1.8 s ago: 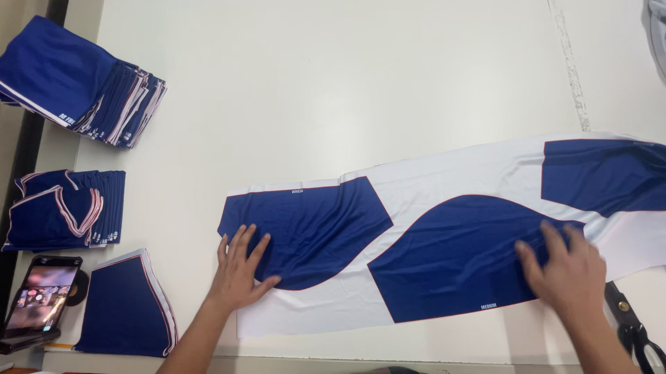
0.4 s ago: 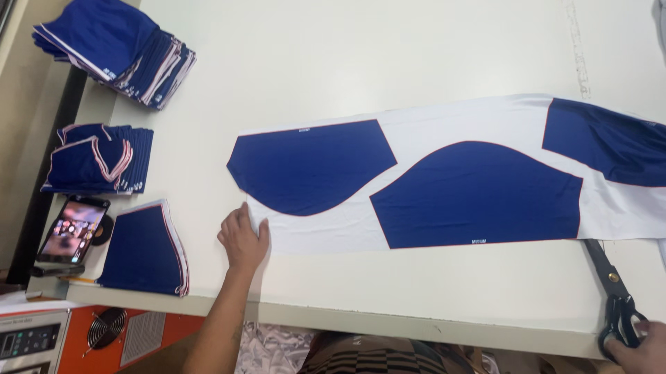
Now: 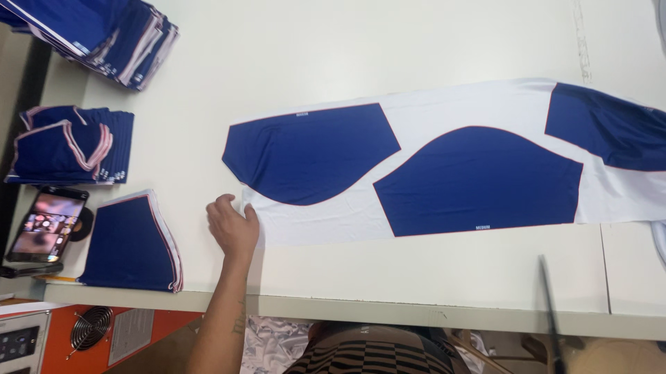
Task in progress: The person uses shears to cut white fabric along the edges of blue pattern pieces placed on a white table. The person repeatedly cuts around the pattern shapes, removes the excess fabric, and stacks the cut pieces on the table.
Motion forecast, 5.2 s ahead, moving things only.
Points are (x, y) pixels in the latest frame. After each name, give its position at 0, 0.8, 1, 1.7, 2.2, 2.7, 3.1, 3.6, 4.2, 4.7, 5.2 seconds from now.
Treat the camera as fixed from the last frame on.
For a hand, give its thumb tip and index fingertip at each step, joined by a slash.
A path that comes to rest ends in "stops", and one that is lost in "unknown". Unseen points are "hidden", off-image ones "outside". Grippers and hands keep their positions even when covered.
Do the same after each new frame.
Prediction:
black tailor's shears: (552, 322) (404, 289) (406, 287) (409, 291) (388, 262) (382, 253) (383, 254) (379, 246) (380, 250) (335, 252) (275, 197)
long white fabric strip with blue panels: (477, 179) (477, 181) (477, 181) (479, 183) (477, 180) (478, 179) (479, 180) (479, 182) (481, 181) (490, 195) (476, 189)
blue sleeve pattern piece: (310, 152) (303, 154) (304, 153) (305, 154) (301, 156) (300, 156) (300, 157) (302, 156) (301, 157) (309, 167) (296, 153)
left hand: (248, 207)/(231, 198) (299, 238)/(283, 216) (299, 238)/(283, 217) (299, 238)/(283, 217) (307, 242)/(280, 218) (307, 241)/(280, 217) (307, 241)/(281, 218) (307, 242)/(280, 218) (308, 242)/(281, 219) (273, 219)/(267, 195) (253, 222)/(253, 196)
right hand: (549, 339)/(575, 338) (411, 321)/(418, 335) (414, 319)/(419, 332) (414, 327)/(430, 343) (397, 295)/(406, 309) (390, 283)/(402, 298) (390, 286)/(406, 301) (387, 276)/(399, 291) (389, 284)/(401, 298) (343, 274)/(344, 295) (286, 220)/(279, 239)

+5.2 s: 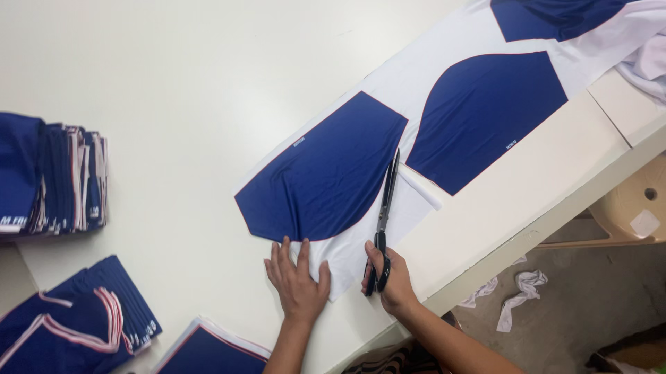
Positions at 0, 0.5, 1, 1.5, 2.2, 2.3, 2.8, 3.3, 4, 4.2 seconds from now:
black tailor's shears: (382, 223) (378, 218) (372, 213) (379, 183) (376, 183) (378, 177) (381, 170) (411, 187) (481, 151) (477, 152)
long white fabric strip with blue panels: (485, 116) (481, 111) (480, 106) (471, 103) (470, 98) (469, 96) (469, 100) (486, 109) (515, 104) (502, 112)
blue sleeve pattern piece: (325, 175) (323, 173) (321, 169) (318, 168) (319, 168) (318, 169) (319, 169) (321, 174) (345, 171) (338, 177)
left hand: (325, 263)/(306, 241) (324, 264)/(305, 242) (323, 262)/(305, 240) (321, 259)/(302, 237) (325, 260)/(305, 240) (325, 260)/(305, 241) (323, 261)/(303, 242) (333, 265)/(301, 242) (357, 255)/(329, 243) (374, 251)/(338, 248)
right hand: (370, 240)/(371, 261) (363, 235)/(364, 257) (356, 229)/(356, 251) (367, 196)/(366, 220) (361, 194)/(363, 220) (364, 188)/(365, 214) (367, 178)/(369, 204) (407, 205)/(408, 226) (498, 173)/(512, 180) (490, 171)/(506, 177)

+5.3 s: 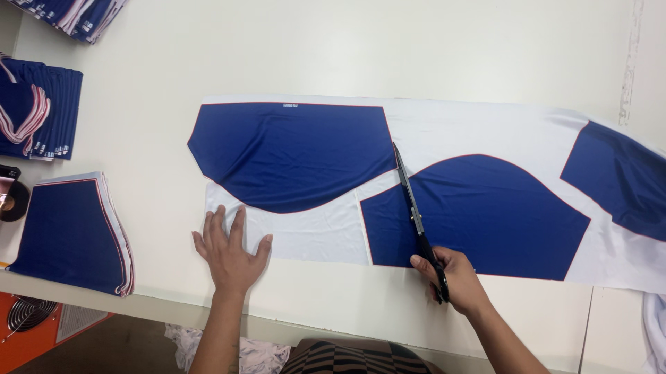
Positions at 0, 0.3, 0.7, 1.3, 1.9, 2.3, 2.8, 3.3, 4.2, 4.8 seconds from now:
black tailor's shears: (418, 224) (414, 207) (410, 193) (411, 188) (406, 171) (599, 200) (621, 265) (548, 249) (432, 281) (416, 312)
long white fabric strip with blue panels: (477, 216) (476, 218) (477, 219) (478, 217) (480, 215) (570, 236) (606, 254) stops
blue sleeve pattern piece: (291, 154) (290, 154) (290, 156) (291, 155) (290, 154) (295, 151) (332, 146) (415, 168) (369, 160) (344, 180)
white fabric offcut: hidden hidden hidden hidden hidden (317, 237) (287, 217) (359, 229) (301, 210) (262, 205)
left hand: (269, 238)/(241, 209) (267, 240)/(238, 212) (269, 242)/(242, 213) (270, 241)/(243, 213) (269, 240)/(241, 212) (292, 190)/(265, 166) (458, 151)/(448, 105) (359, 194)/(341, 154) (281, 146)/(261, 121) (292, 286)/(260, 246)
right hand: (412, 255)/(428, 273) (412, 237)/(423, 258) (407, 221)/(419, 242) (406, 215)/(418, 237) (401, 199)/(416, 216) (581, 233)/(583, 250) (589, 295)/(584, 306) (528, 284)/(540, 290) (447, 327)/(468, 325) (441, 356)/(454, 350)

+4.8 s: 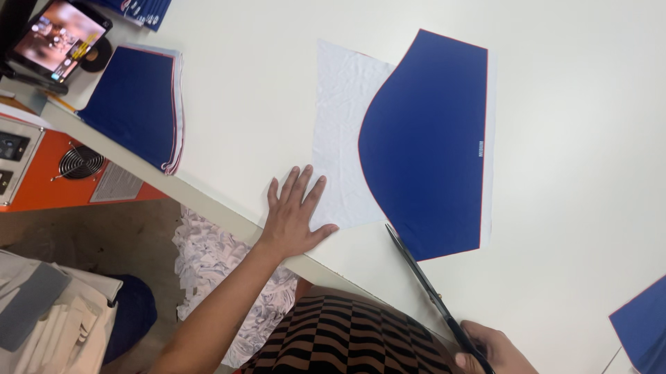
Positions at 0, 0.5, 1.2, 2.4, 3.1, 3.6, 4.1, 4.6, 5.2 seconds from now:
black tailor's shears: (437, 299) (430, 275) (425, 280) (398, 263) (378, 243) (368, 231) (359, 218) (346, 221) (341, 205)
blue sleeve pattern piece: (427, 145) (422, 144) (422, 148) (416, 147) (416, 142) (413, 136) (411, 133) (412, 137) (412, 129)
white fabric offcut: (338, 140) (338, 142) (336, 142) (331, 142) (332, 131) (330, 126) (330, 120) (329, 123) (330, 116)
left hand: (336, 227)/(320, 178) (338, 227)/(322, 179) (338, 231)/(322, 183) (335, 230)/(318, 180) (334, 226)/(317, 177) (329, 216)/(316, 174) (324, 210)/(315, 171) (316, 198)/(311, 164) (313, 142)/(317, 89)
right hand: (452, 346)/(460, 347) (441, 315)/(444, 316) (428, 319)/(451, 332) (397, 298)/(414, 314) (369, 273)/(384, 291) (356, 258)/(365, 273) (344, 243)/(354, 263) (327, 246)/(338, 270) (318, 226)/(321, 244)

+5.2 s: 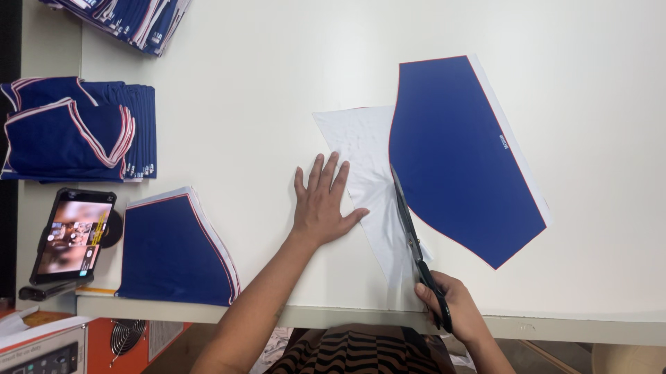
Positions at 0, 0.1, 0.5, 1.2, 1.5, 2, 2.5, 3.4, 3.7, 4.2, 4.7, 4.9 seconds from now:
black tailor's shears: (417, 251) (415, 249) (404, 247) (389, 249) (383, 224) (379, 219) (378, 200) (376, 175) (381, 162) (403, 186) (553, 202) (550, 202)
blue sleeve pattern piece: (456, 161) (455, 160) (453, 154) (451, 148) (448, 145) (448, 144) (450, 141) (447, 138) (449, 137) (438, 149) (438, 149) (447, 148)
white fabric offcut: (369, 182) (369, 181) (366, 175) (362, 169) (358, 165) (358, 162) (359, 158) (356, 157) (356, 155) (348, 187) hidden hidden
right hand: (415, 284)/(419, 295) (411, 279)/(416, 291) (398, 277)/(404, 293) (377, 278)/(382, 293) (372, 251)/(374, 271) (362, 243)/(366, 265) (361, 224)/(361, 245) (363, 198)/(362, 221) (368, 183)/(367, 206) (396, 218)/(400, 232) (527, 233)/(523, 240) (526, 230)/(520, 234)

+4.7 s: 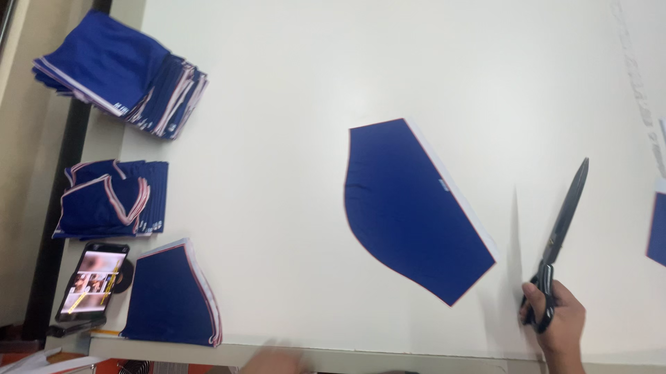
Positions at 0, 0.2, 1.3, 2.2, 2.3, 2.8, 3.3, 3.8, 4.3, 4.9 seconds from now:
black tailor's shears: (549, 255) (547, 255) (542, 249) (423, 341) (407, 330) (398, 327) (396, 326) (382, 305) (383, 303) (364, 273)
blue sleeve pattern piece: (406, 208) (415, 208) (372, 153) (344, 186) (342, 188) (345, 188) (345, 188) (342, 187) (344, 184) (344, 178)
left hand: outside/(313, 366) (393, 230)/(413, 210) (396, 246)/(358, 219) (351, 274)/(349, 275) stops
right hand: (526, 289)/(526, 296) (524, 286)/(521, 289) (518, 284)/(515, 295) outside (416, 372)/outside (403, 366)/outside (398, 364)/(412, 373) (383, 337)/(400, 351) (384, 337)/(397, 346) (366, 307)/(386, 321)

